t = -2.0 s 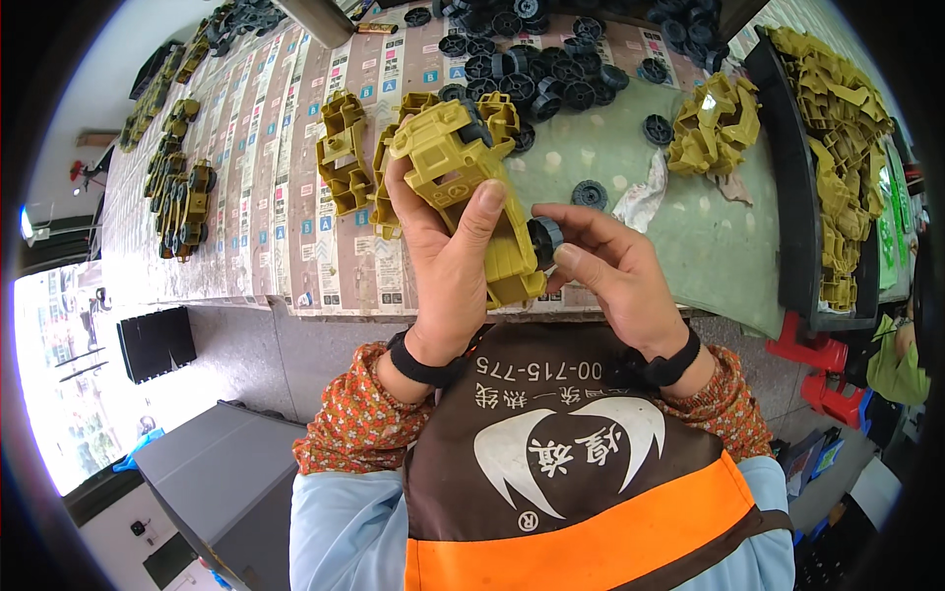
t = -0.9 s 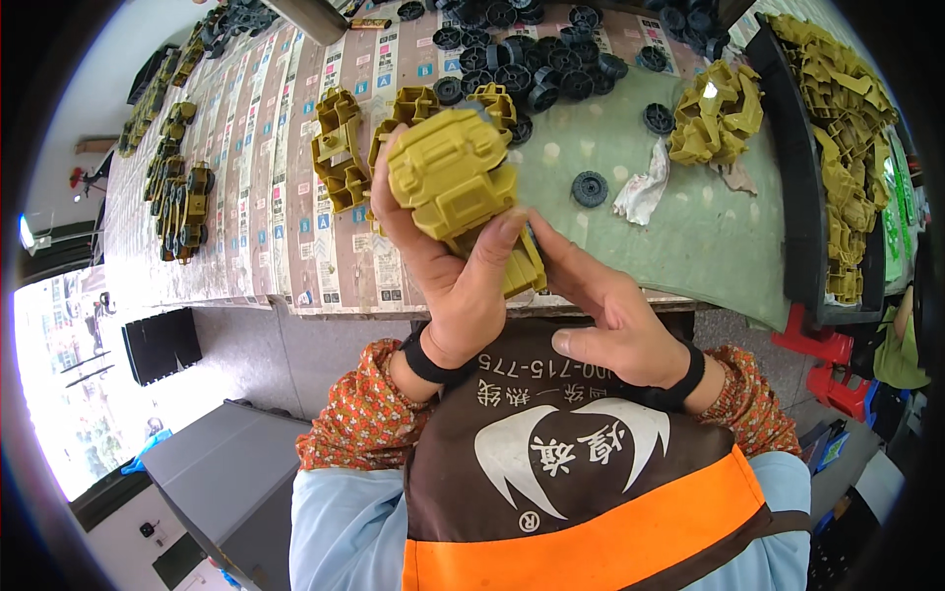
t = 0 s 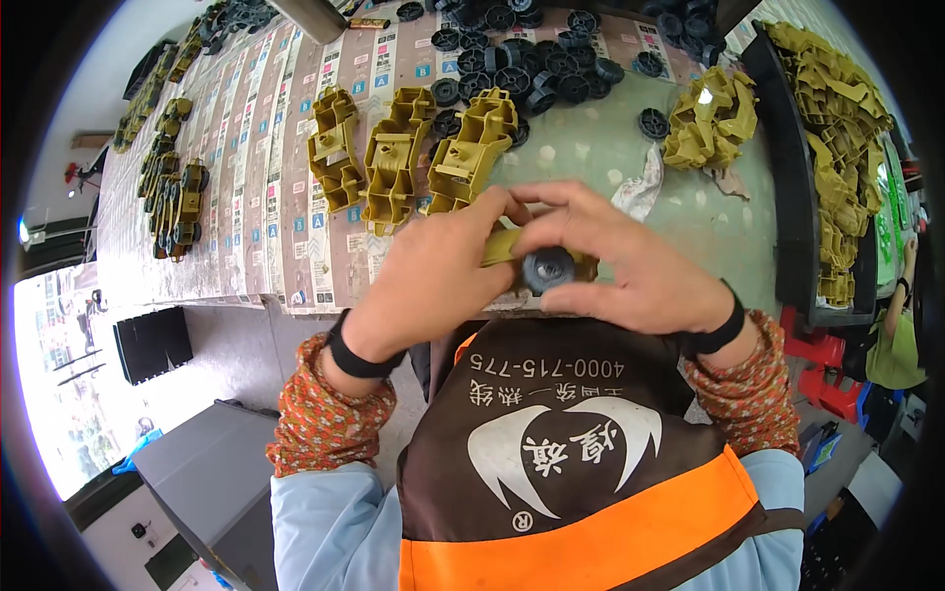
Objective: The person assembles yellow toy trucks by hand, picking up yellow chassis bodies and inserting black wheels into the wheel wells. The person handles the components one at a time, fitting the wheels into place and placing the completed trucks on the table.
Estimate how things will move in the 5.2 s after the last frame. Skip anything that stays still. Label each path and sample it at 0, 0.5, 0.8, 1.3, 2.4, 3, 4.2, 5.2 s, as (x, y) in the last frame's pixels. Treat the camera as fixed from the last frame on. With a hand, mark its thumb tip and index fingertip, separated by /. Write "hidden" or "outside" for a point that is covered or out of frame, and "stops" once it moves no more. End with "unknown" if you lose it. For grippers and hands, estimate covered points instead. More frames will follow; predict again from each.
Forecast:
yellow toy truck body: (505, 247) (460, 193) (464, 194) (452, 196) (488, 188) (498, 192) (495, 208) (214, 217)
black toy wheel: (548, 270) (554, 208) (543, 266) (549, 237) (539, 268) (548, 271) hidden hidden
black toy wheel: (653, 124) (653, 124) (653, 124) (653, 124) (653, 123) (548, 129) (524, 160) hidden
left hand: (505, 257)/(519, 219) (478, 184)/(476, 148) (473, 176)/(482, 158) (466, 177)/(471, 157) (453, 157)/(495, 152) (510, 177)/(466, 125) (517, 196)/(451, 135) (215, 189)/(180, 180)
right hand: (557, 276)/(535, 223) (552, 209)/(542, 188) (561, 223)/(528, 219) (566, 250)/(543, 206) (653, 134)/(649, 122) (540, 144)/(541, 130) (545, 198)/(529, 162) (552, 210)/(531, 187)

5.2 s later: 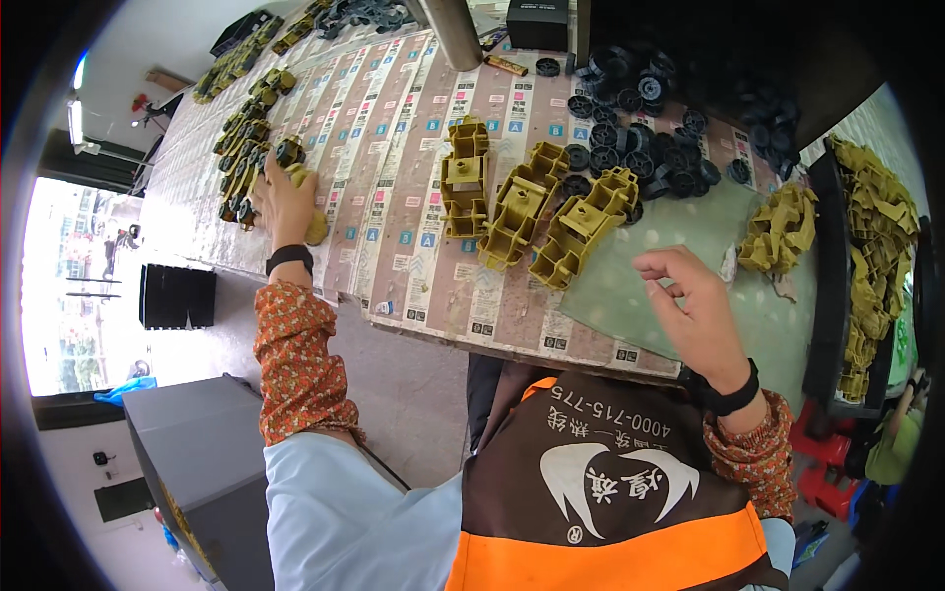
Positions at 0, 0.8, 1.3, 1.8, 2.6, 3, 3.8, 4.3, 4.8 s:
yellow toy truck body: (300, 199) (319, 204) stops
yellow toy truck body: (465, 177) (451, 172) (563, 249) (599, 268) (577, 284) (589, 295) (595, 295) (599, 301) (561, 249)
black toy wheel: hidden (663, 224) (668, 231) (663, 246) (637, 243) (633, 249) (622, 258) (623, 258) (560, 183)
left hand: (312, 172)/(278, 150) (402, 156)/(463, 126) (513, 212)/(578, 212) (566, 231)/(603, 219) (582, 256)/(582, 225) (600, 268)/(581, 229) (617, 284)/(588, 232) (617, 278)/(598, 238) (544, 202)/(556, 189)
right hand: (655, 287)/(642, 264) (669, 238)/(670, 214) (668, 253)/(669, 213) (661, 274)/(665, 224) (641, 271)/(643, 220) (637, 275)/(638, 225) (631, 316)/(638, 241) (647, 299)/(645, 223) (678, 210)/(685, 192)

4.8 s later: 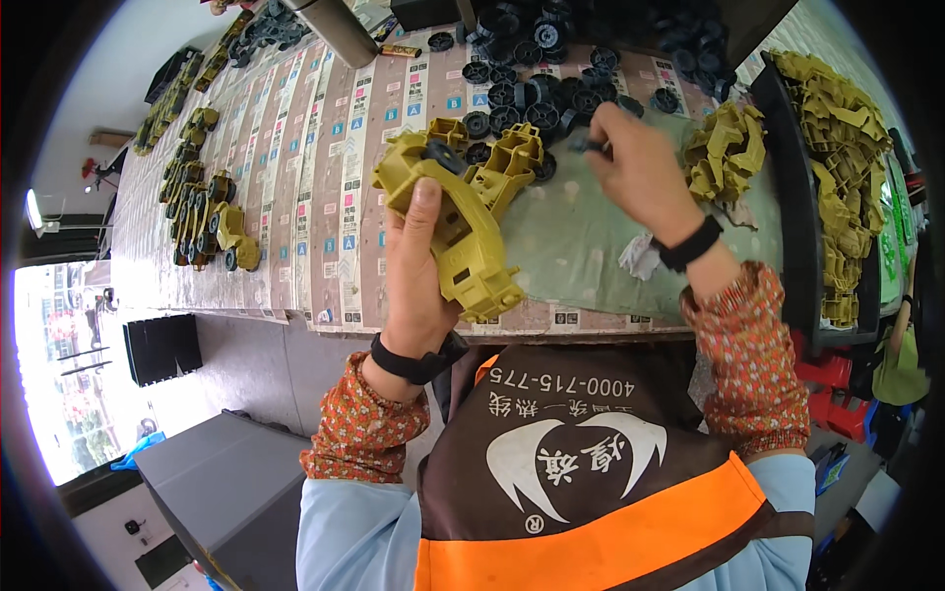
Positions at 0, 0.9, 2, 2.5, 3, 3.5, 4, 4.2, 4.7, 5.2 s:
yellow toy truck body: (450, 225) (450, 216) (500, 287) (455, 211) (470, 210) stops
black toy wheel: (589, 145) (526, 279) hidden hidden hidden hidden hidden hidden hidden hidden
black toy wheel: hidden hidden (559, 217) (529, 263) (538, 258) (546, 264) (539, 250) (535, 256) (537, 254) (532, 262)
left hand: (424, 181)/(446, 163) (453, 188)/(410, 158) (508, 269)/(515, 196) (442, 194)/(467, 173) (475, 191)/(463, 156) (497, 194)/(463, 165) (512, 200)/(464, 162) (512, 200)/(461, 163) (499, 200)/(458, 168) (517, 214)/(438, 164)
right hand: (597, 154)/(600, 133) (538, 311)/(528, 273) (579, 184)/(550, 181) (552, 254)/(531, 239) (552, 247)/(536, 232) (552, 281)/(530, 236) (555, 267)/(531, 230) (551, 262)/(530, 233) (550, 264)/(543, 244) (546, 294)/(544, 250)

